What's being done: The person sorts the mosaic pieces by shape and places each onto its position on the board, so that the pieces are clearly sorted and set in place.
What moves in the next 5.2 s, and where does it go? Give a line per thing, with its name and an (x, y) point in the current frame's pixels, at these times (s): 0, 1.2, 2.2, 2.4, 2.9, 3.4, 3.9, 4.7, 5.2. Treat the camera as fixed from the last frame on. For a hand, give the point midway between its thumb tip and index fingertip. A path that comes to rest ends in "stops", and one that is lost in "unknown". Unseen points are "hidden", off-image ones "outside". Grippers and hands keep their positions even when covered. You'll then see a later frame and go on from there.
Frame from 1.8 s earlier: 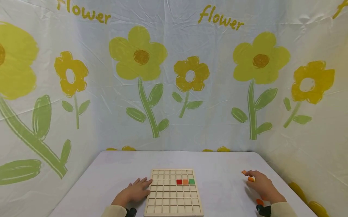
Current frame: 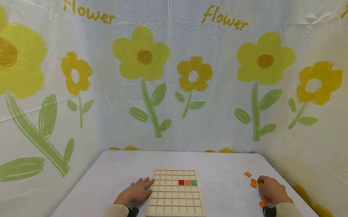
yellow square tile: (260, 184) (247, 181) (226, 176) (222, 175) (212, 175) (202, 176) (193, 177) (181, 180) (176, 182)
right hand: (261, 189) (246, 184) (227, 178) (223, 177) (213, 177) (202, 178) (194, 178) (182, 182) (176, 184)

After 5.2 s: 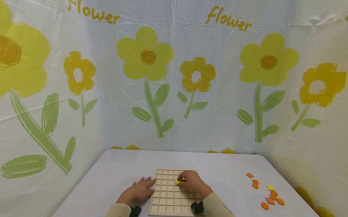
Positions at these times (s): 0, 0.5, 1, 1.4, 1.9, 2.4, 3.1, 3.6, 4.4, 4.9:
right hand: (178, 183) (177, 183) (177, 183) (177, 184) (185, 183) (200, 181) (220, 179) (235, 178) (256, 181) (264, 187)

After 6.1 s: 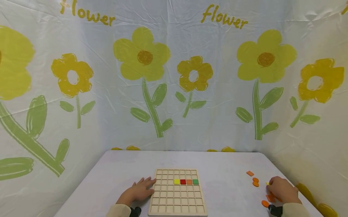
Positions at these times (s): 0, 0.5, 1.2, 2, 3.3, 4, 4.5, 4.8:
yellow square tile: (268, 184) (267, 184) (260, 180) (241, 176) (210, 176) (197, 177) (190, 177) (186, 177)
right hand: (271, 191) (271, 189) (261, 185) (242, 179) (212, 179) (198, 179) (189, 180) (186, 180)

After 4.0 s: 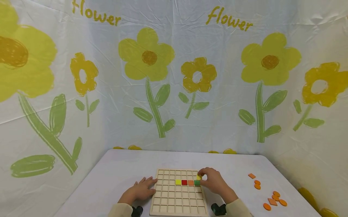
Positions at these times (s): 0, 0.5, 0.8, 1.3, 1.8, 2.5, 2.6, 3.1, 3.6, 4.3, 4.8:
yellow square tile: (199, 178) (192, 177) (187, 178) (179, 179) (175, 181) (172, 182) stops
right hand: (200, 180) (191, 180) (187, 180) (181, 180) (175, 182) (173, 183) (173, 183) (172, 183) (173, 183) (180, 182) (189, 182)

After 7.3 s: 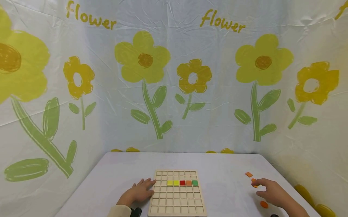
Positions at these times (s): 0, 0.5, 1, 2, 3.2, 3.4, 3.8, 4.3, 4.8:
light orange square tile: hidden hidden hidden (269, 197) (245, 185) (240, 184) (228, 183) (216, 181) (205, 180)
right hand: (255, 191) (262, 196) (265, 201) (267, 202) (245, 189) (240, 188) (229, 186) (217, 185) (205, 183)

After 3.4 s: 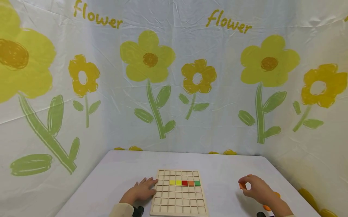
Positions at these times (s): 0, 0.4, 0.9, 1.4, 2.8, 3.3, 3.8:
light orange square tile: (243, 186) (232, 184) (219, 182) (208, 181) (182, 181) (176, 180) (171, 179)
right hand: (243, 190) (232, 188) (219, 186) (207, 184) (180, 183) (175, 182) (170, 181)

